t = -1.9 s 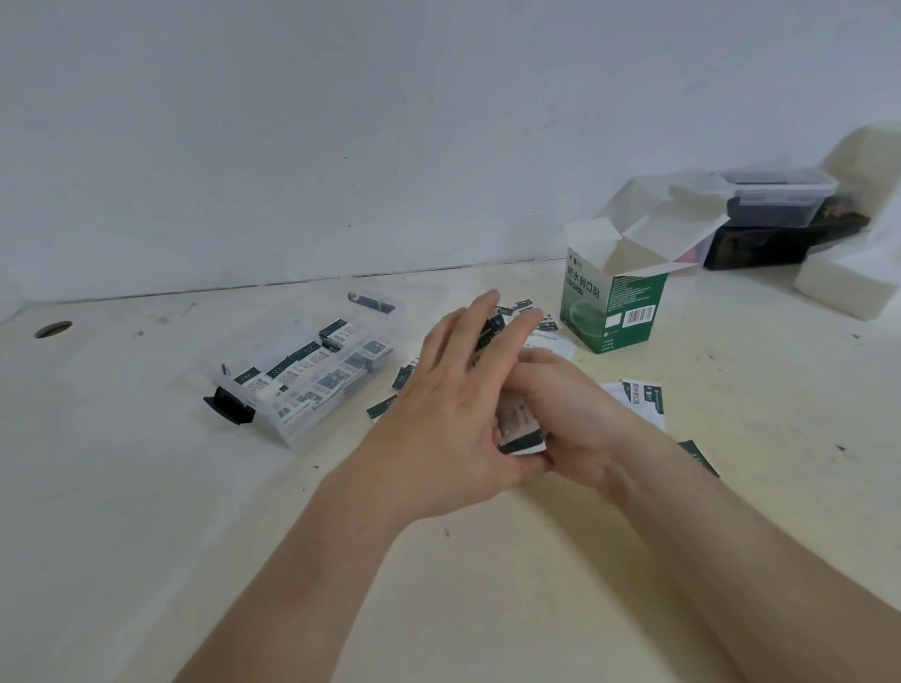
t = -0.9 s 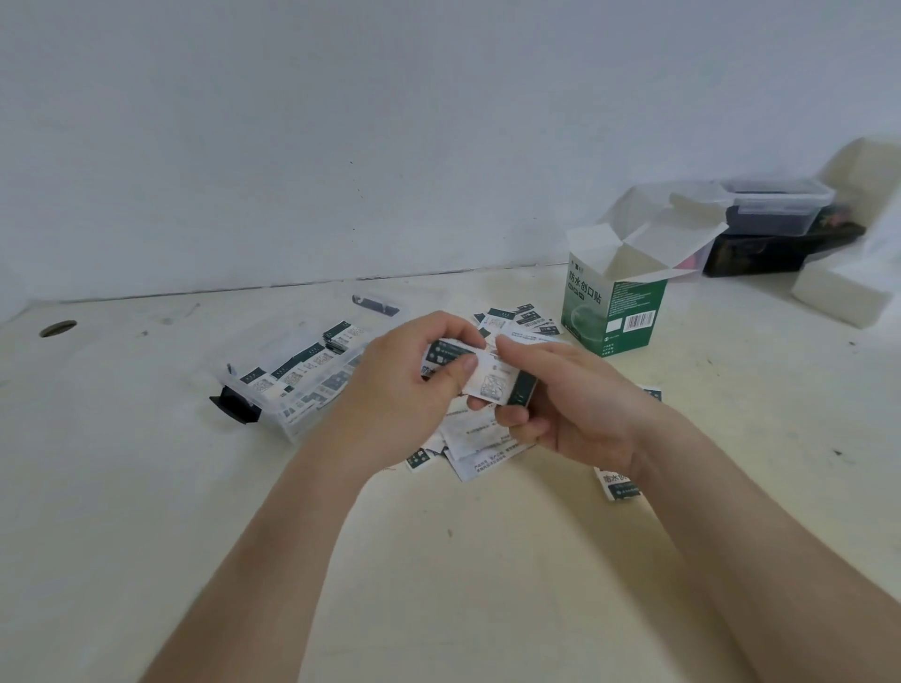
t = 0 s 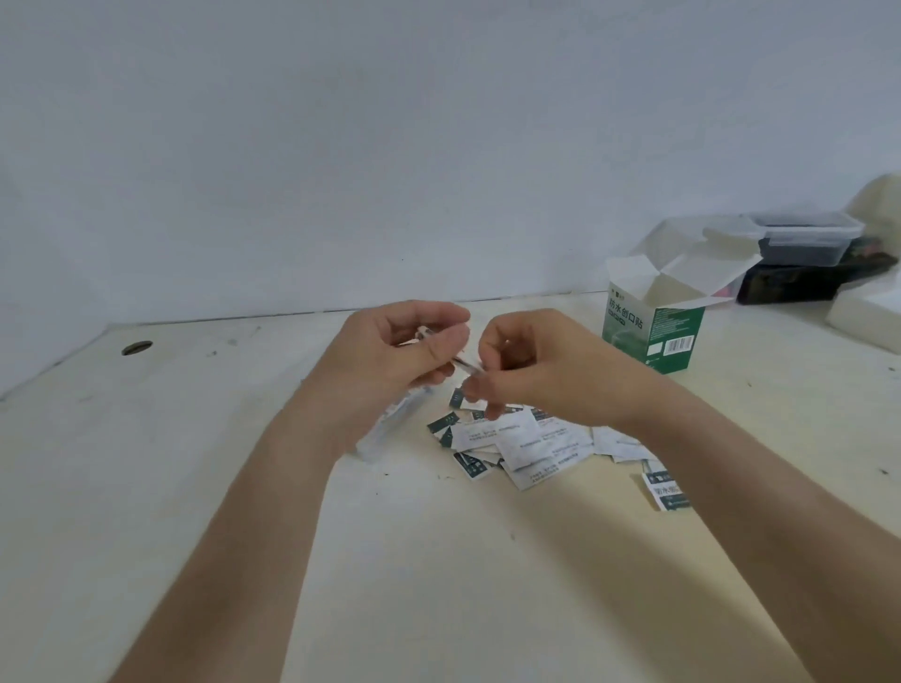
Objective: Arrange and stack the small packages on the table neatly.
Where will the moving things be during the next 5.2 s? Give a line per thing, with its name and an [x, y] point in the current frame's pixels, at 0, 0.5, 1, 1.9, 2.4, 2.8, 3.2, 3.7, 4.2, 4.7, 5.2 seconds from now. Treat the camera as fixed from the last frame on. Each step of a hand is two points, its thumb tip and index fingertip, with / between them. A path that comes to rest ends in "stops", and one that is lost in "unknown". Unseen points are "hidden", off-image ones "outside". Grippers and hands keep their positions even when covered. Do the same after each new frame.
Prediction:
stack of green and white bandage packets: [456, 360] [377, 341] [339, 372] [342, 392] [360, 389] [345, 394] stops
stack of green and white bandage packets: [538, 449] [538, 449] [538, 449] [538, 449] [538, 449] [536, 442] [526, 429] [520, 392] [491, 374] [505, 369] [551, 373]
left hand: [470, 338]/[472, 323] [372, 315]/[381, 316] [337, 369]/[336, 389] [335, 360]/[330, 386] [362, 367]/[395, 360] [536, 467]/[493, 415] [536, 446]/[513, 414] [496, 402]/[503, 395] [471, 366]/[497, 360] [506, 367]/[516, 364] [492, 458]/[485, 435]
right hand: [463, 384]/[496, 377] [373, 359]/[404, 349] [354, 365]/[365, 352] [371, 394]/[362, 380] [401, 319]/[397, 306] [545, 485]/[508, 411] [526, 445]/[516, 414] [533, 390]/[545, 408] [511, 368]/[502, 362] [494, 358]/[475, 372] [540, 370]/[522, 372]

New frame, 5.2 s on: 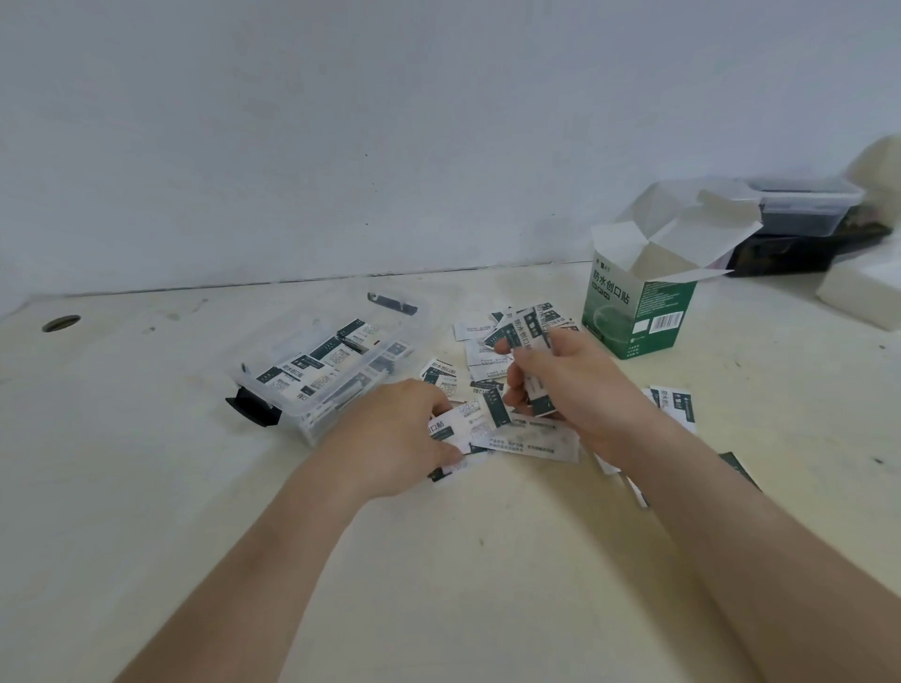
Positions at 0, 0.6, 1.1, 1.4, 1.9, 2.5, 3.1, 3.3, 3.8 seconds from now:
stack of green and white bandage packets: [529, 355] [518, 368] [567, 331] [563, 335] [559, 329] [518, 364] [542, 345] stops
white bandage packet: [527, 439] [527, 439] [539, 456] [469, 387] hidden hidden hidden hidden hidden
left hand: [462, 450]/[456, 424] [453, 360]/[471, 339] [536, 459]/[525, 421] [488, 379]/[486, 385] [494, 408]/[488, 356] [480, 388]/[477, 405] [497, 423]/[476, 383] [492, 424]/[482, 384] [496, 413]/[468, 380]
right hand: [517, 352]/[497, 354] [476, 349]/[482, 377] [553, 305]/[525, 326] [549, 309]/[527, 339] [543, 308]/[524, 331] [488, 373]/[526, 403] [518, 353]/[502, 353] [529, 364]/[513, 349] [502, 362]/[533, 375]

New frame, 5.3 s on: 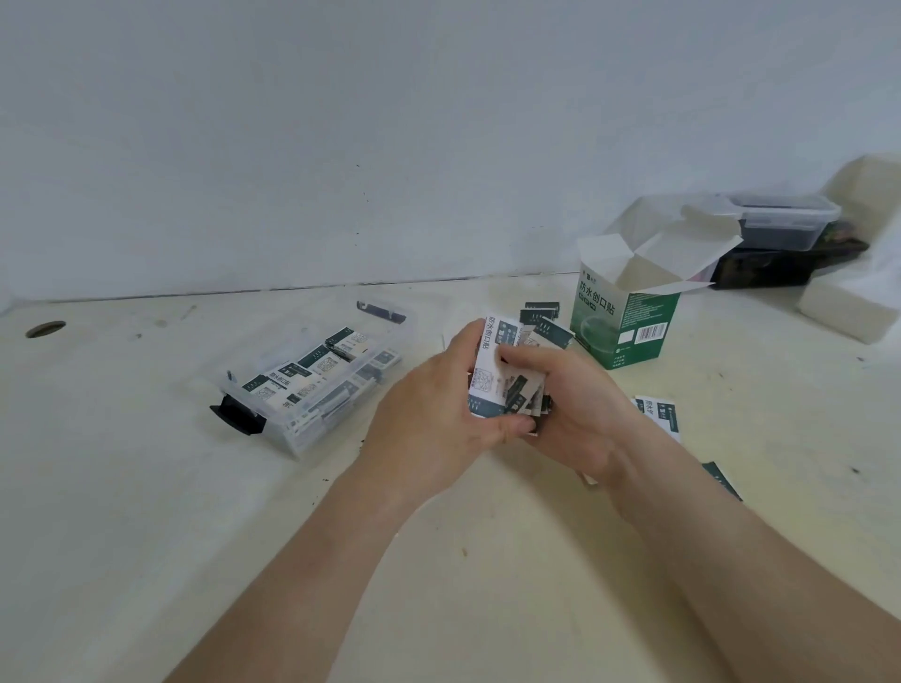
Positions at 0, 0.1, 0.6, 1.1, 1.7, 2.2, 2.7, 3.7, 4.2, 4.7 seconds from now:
stack of green and white bandage packets: [518, 370] [515, 373] [511, 383] [521, 404] [523, 378] [461, 368] [412, 373] [413, 394] [332, 374] [263, 295]
left hand: [538, 417]/[501, 317] [537, 409]/[498, 325] [456, 325]/[483, 338] [555, 480]/[564, 319] [550, 450]/[545, 326] [455, 344]/[469, 335] [446, 345]/[412, 274] [492, 433]/[479, 340] [376, 350]/[375, 343] [306, 262]/[306, 264]
right hand: [492, 351]/[472, 333] [487, 350]/[467, 343] [509, 299]/[469, 342] [482, 371]/[472, 364] [492, 396]/[494, 378] [476, 370]/[482, 345] [412, 366]/[447, 364] [441, 348]/[390, 361] [360, 411]/[408, 389] [302, 324]/[336, 312]

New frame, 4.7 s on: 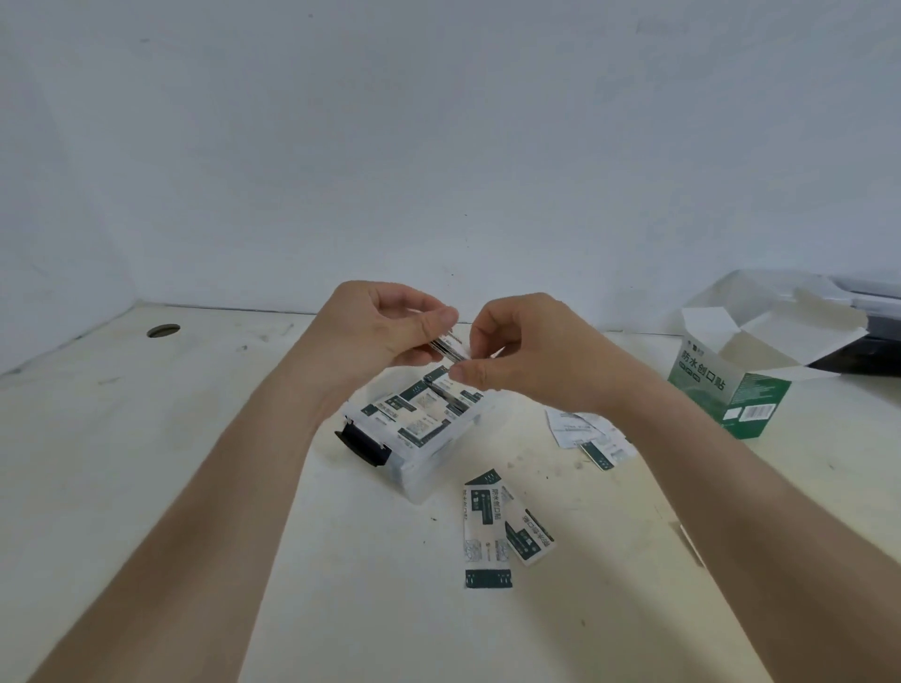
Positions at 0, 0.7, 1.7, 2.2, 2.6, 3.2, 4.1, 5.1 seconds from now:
stack of green and white bandage packets: [456, 352] [416, 415] [420, 413] [418, 418] stops
stack of green and white bandage packets: hidden hidden hidden hidden hidden [598, 450] [589, 461] [676, 419]
green and white bandage packet: [486, 535] [486, 535] [486, 535] [486, 535] [486, 535] [488, 554] [492, 581] [600, 478]
green and white bandage packet: [520, 524] [520, 524] [520, 524] [520, 524] [520, 524] [521, 536] [524, 555] hidden
left hand: [461, 316]/[450, 313] [390, 389]/[412, 417] [393, 389]/[416, 412] [393, 387]/[418, 410] [428, 370]/[464, 384] [602, 539]/[587, 478] [546, 553]/[563, 479] [644, 403]/[604, 384]
right hand: [446, 370]/[476, 362] [423, 410]/[438, 394] [440, 388]/[448, 378] [432, 403]/[449, 395] [447, 359]/[454, 362] [578, 459]/[580, 422] [611, 510]/[583, 442] [663, 436]/[660, 434]

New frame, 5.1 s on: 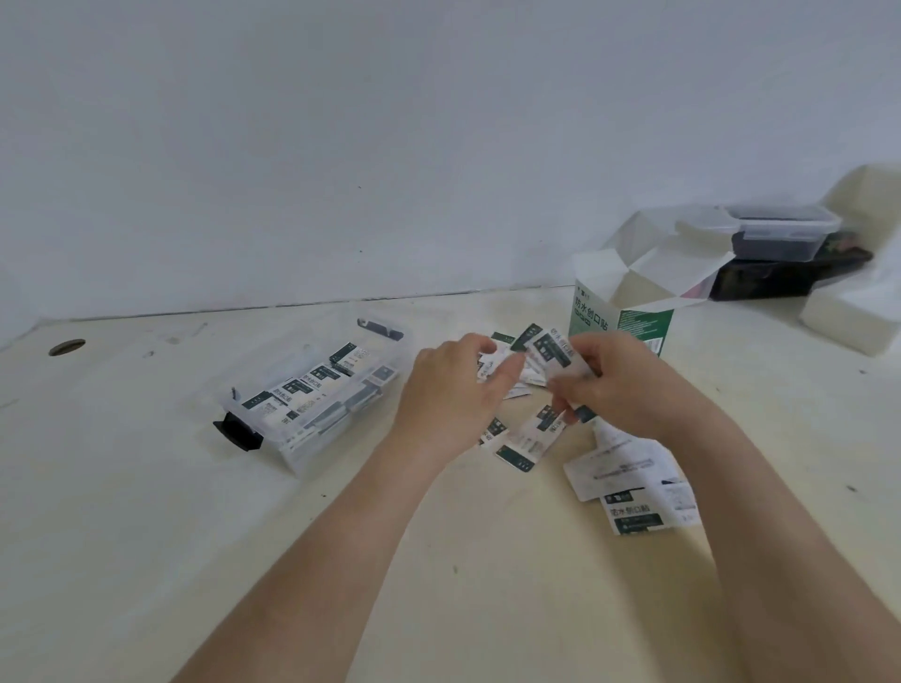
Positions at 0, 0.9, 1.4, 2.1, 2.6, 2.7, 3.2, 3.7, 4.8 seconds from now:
stack of green and white bandage packets: [558, 366] [549, 376] [538, 386] [507, 405] [512, 397] [519, 390] [503, 391] [514, 373] [549, 412]
green and white bandage packet: [491, 434] [504, 446] [502, 451] [495, 457] [478, 474] [473, 472] [485, 408] [463, 390] [479, 455]
green and white bandage packet: hidden [482, 482] [482, 482] [482, 482] [474, 492] [474, 483] [476, 414] hidden hidden
left hand: [525, 354]/[496, 342] [518, 470]/[501, 388] [519, 470]/[505, 395] [513, 476]/[474, 417] [499, 479]/[480, 444] [486, 455]/[490, 443] [486, 380]/[486, 364] [474, 376]/[468, 328] [497, 455]/[524, 433]
right hand: [548, 384]/[544, 383] [538, 373]/[529, 384] [522, 389]/[512, 396] [505, 404]/[494, 412] [499, 399]/[489, 405] [509, 390]/[497, 399] [489, 392]/[460, 400] [504, 366]/[482, 376] [545, 416]/[555, 423]

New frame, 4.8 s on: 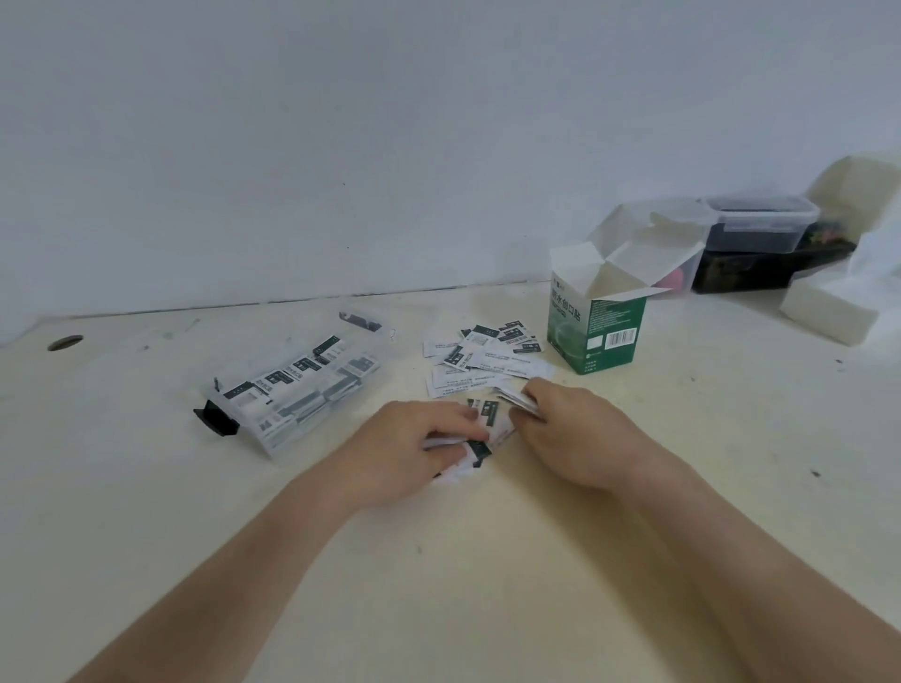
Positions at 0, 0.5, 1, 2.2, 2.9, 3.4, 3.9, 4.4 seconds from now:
stack of green and white bandage packets: [518, 400] [459, 392] [464, 382] [460, 395] [424, 396] [423, 416] [414, 406] [394, 407]
green and white bandage packet: [445, 441] [375, 395] hidden hidden hidden hidden hidden hidden
left hand: [465, 442]/[492, 421] [382, 352]/[414, 352] [433, 418]/[428, 392] [465, 420]/[450, 326] [450, 473]/[457, 372] [399, 360]/[417, 396] [397, 375]/[414, 367] [370, 337]/[389, 346]
right hand: [513, 404]/[524, 412] [436, 359]/[423, 404] [442, 362]/[424, 388] [442, 349]/[410, 371] [415, 458]/[406, 460] [422, 373]/[408, 424] [406, 371]/[450, 389] [365, 412]/[402, 406]

